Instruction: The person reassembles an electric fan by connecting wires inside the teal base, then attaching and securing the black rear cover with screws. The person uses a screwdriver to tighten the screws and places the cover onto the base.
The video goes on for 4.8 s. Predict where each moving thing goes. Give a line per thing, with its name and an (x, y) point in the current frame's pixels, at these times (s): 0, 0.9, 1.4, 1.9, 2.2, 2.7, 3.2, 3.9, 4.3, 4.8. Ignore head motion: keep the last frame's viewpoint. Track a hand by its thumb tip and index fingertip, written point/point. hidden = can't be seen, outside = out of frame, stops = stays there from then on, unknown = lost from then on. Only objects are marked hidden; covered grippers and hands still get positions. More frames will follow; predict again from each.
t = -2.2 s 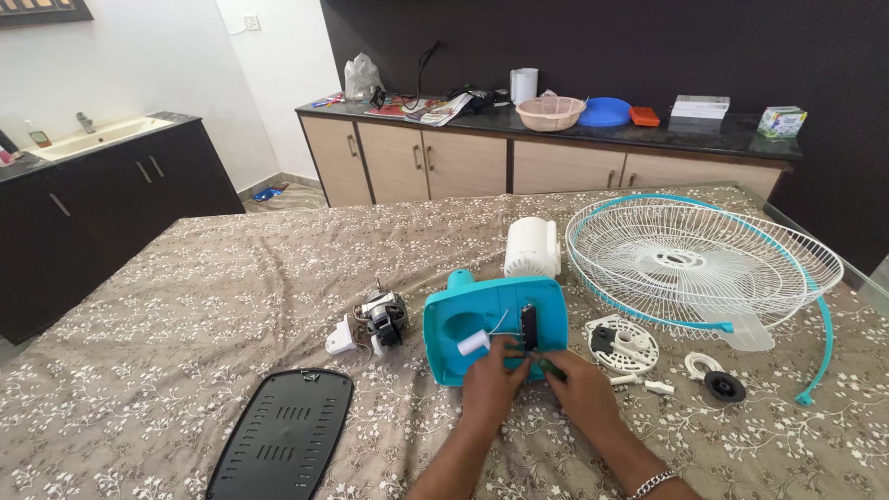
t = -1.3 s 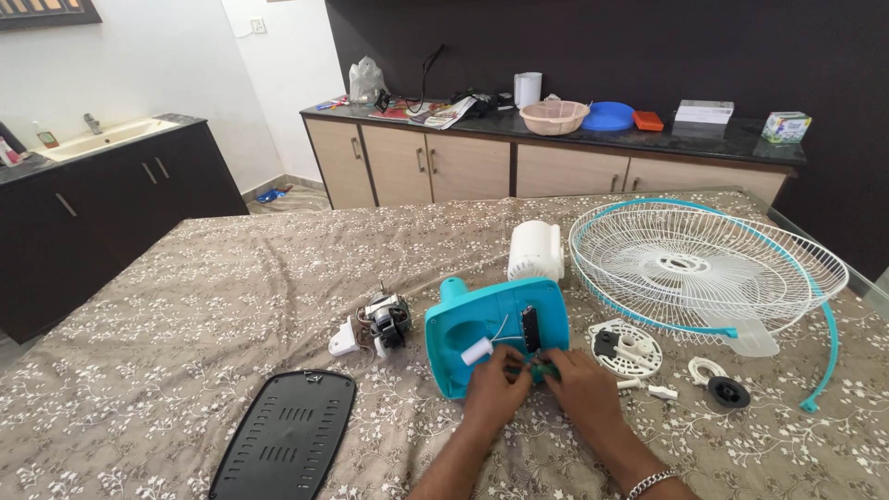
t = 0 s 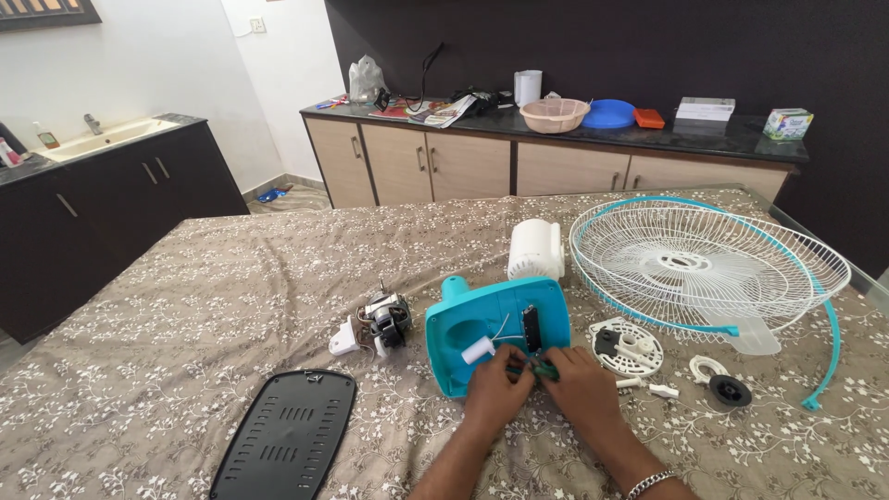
green-handled screwdriver: (543, 369) (545, 365) (547, 363) (547, 363) (546, 361) (540, 364) (540, 367) (540, 361) (558, 349) (571, 361)
right hand: (540, 374)/(548, 360) (542, 374)/(546, 356) (540, 367)/(547, 354) (540, 369)/(544, 350) (540, 367)/(547, 353) (543, 369)/(546, 353) (539, 369)/(550, 359) (539, 369)/(547, 354) (568, 345)/(568, 344) (559, 371)/(565, 354)

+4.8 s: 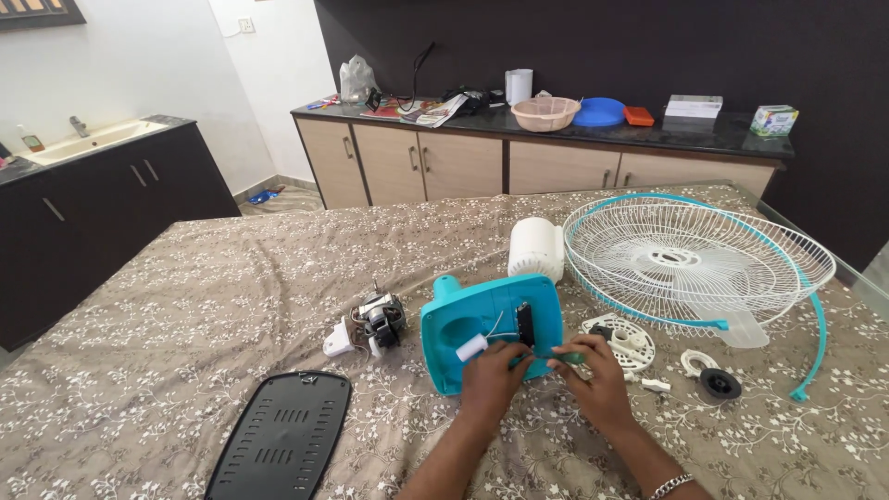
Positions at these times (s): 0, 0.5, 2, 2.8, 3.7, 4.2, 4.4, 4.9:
green-handled screwdriver: (564, 357) (557, 373) (545, 367) (545, 358) (548, 361) (551, 369) stops
right hand: (552, 367)/(558, 351) (545, 380)/(548, 363) (539, 379)/(549, 367) (543, 369)/(560, 359) (548, 374)/(548, 347) (544, 373)/(550, 358) stops

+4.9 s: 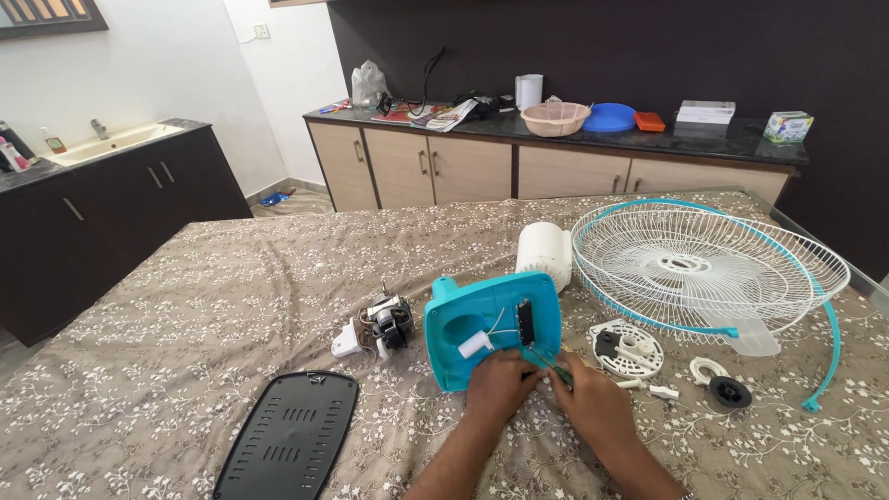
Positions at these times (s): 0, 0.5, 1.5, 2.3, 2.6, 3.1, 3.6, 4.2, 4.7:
green-handled screwdriver: (560, 372) (557, 369) (548, 361) (545, 364) (546, 364) (546, 363) (544, 358) stops
left hand: (543, 376)/(535, 373) (540, 377)/(535, 373) (542, 377)/(533, 376) (542, 378)/(537, 373) (540, 380)/(537, 372) (540, 379)/(537, 373) (538, 379)/(534, 378) (538, 377)/(533, 377) (477, 341)/(444, 333)
right hand: (550, 374)/(561, 360) (551, 376)/(568, 368) (550, 369)/(563, 366) (549, 375)/(565, 378) (550, 376)/(567, 370) (548, 371)/(566, 361) (546, 365)/(562, 370) (542, 358)/(558, 362) (543, 365)/(553, 357)

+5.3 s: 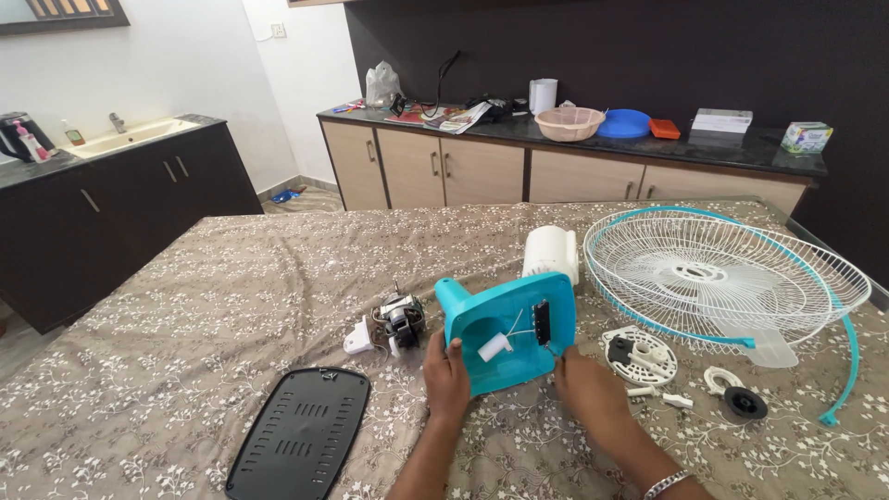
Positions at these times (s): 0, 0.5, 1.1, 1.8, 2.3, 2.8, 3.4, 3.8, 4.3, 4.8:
green-handled screwdriver: (556, 356) (556, 354) (563, 361) (562, 357) (558, 364) (593, 383) (593, 390) (592, 392) (590, 399) (588, 399)
left hand: (455, 336)/(453, 326) (457, 338)/(455, 328) (458, 337)/(455, 329) (455, 335)/(452, 327) (443, 329)/(445, 324) (430, 317)/(431, 312) (378, 348)/(355, 336) (340, 384)/(318, 365) (339, 378)/(333, 369) (343, 383)/(338, 373)
right hand: (562, 365)/(572, 368) (562, 364)/(570, 362) (556, 363)/(564, 363) (554, 358)/(560, 369) (564, 364)/(556, 370) (591, 393)/(592, 385) (585, 395)/(588, 386) (582, 396)/(585, 388) (580, 402)/(582, 393) (576, 405)/(578, 392)

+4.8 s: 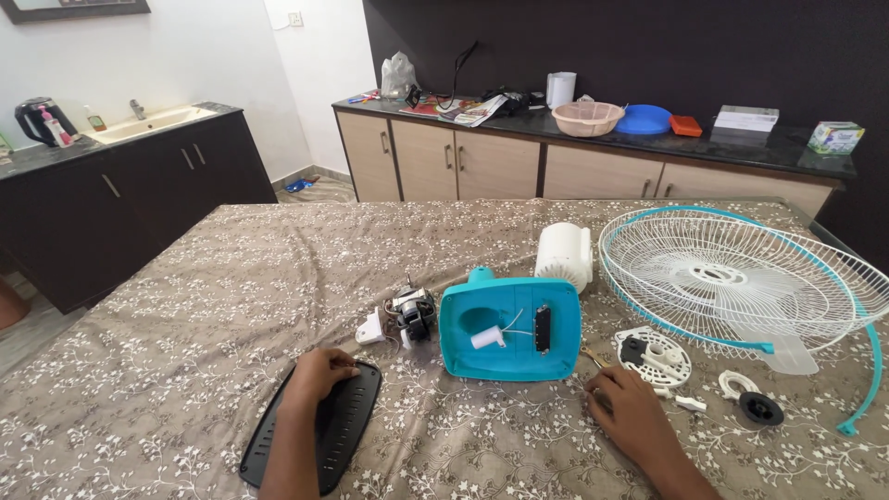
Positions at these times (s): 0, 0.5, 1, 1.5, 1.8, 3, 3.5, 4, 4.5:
green-handled screwdriver: (601, 397) (595, 403) (596, 405) (601, 404) (665, 407) stops
small metal screws: hidden hidden (363, 374) (363, 372) (426, 352) (591, 391) (590, 393) (588, 407) hidden
left hand: (356, 373)/(351, 364) (361, 373)/(356, 373) (363, 376)/(355, 374) (364, 370)/(358, 372) (431, 359)/(429, 354) (365, 389)/(347, 386) (402, 363)/(395, 360) (578, 385)/(565, 367) (381, 337)/(367, 344)
right hand: (589, 403)/(591, 390) (587, 404)/(588, 391) (586, 407)/(586, 393) (579, 395)/(581, 387) (592, 366)/(563, 374) (604, 368)/(577, 370) (602, 371)/(574, 372) (580, 368)/(578, 385) (588, 386)/(597, 383)

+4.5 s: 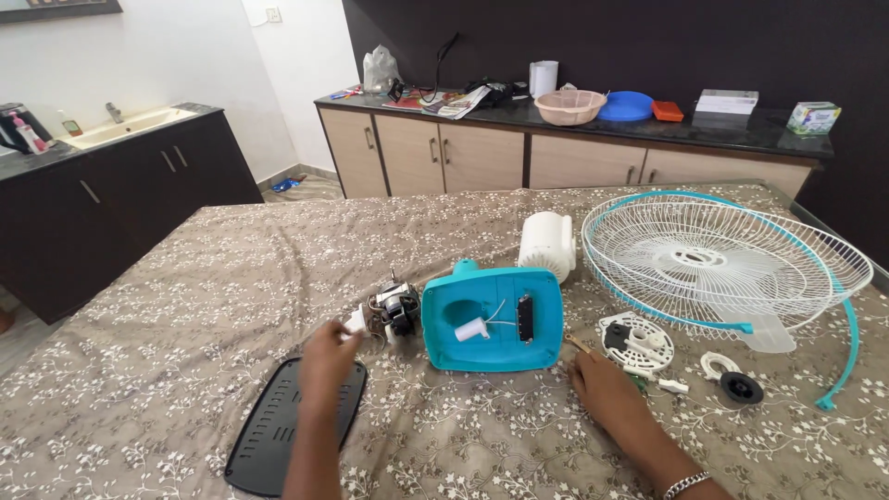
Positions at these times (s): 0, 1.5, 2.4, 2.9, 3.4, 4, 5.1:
black vented cover: (289, 425) (292, 372) (447, 375) (494, 327) (488, 322) (496, 321) (519, 273)
left hand: (363, 332)/(351, 339) (241, 272)/(268, 310) (385, 287)/(413, 303) (429, 335)/(423, 317) (425, 328)/(421, 316) (431, 324)/(425, 311) (473, 316)/(477, 312)
right hand: (570, 371)/(579, 368) (538, 380)/(543, 374) (525, 365)/(522, 343) (560, 331)/(563, 307) (556, 325)/(564, 304) (564, 326)/(571, 306) (542, 337)/(546, 317)

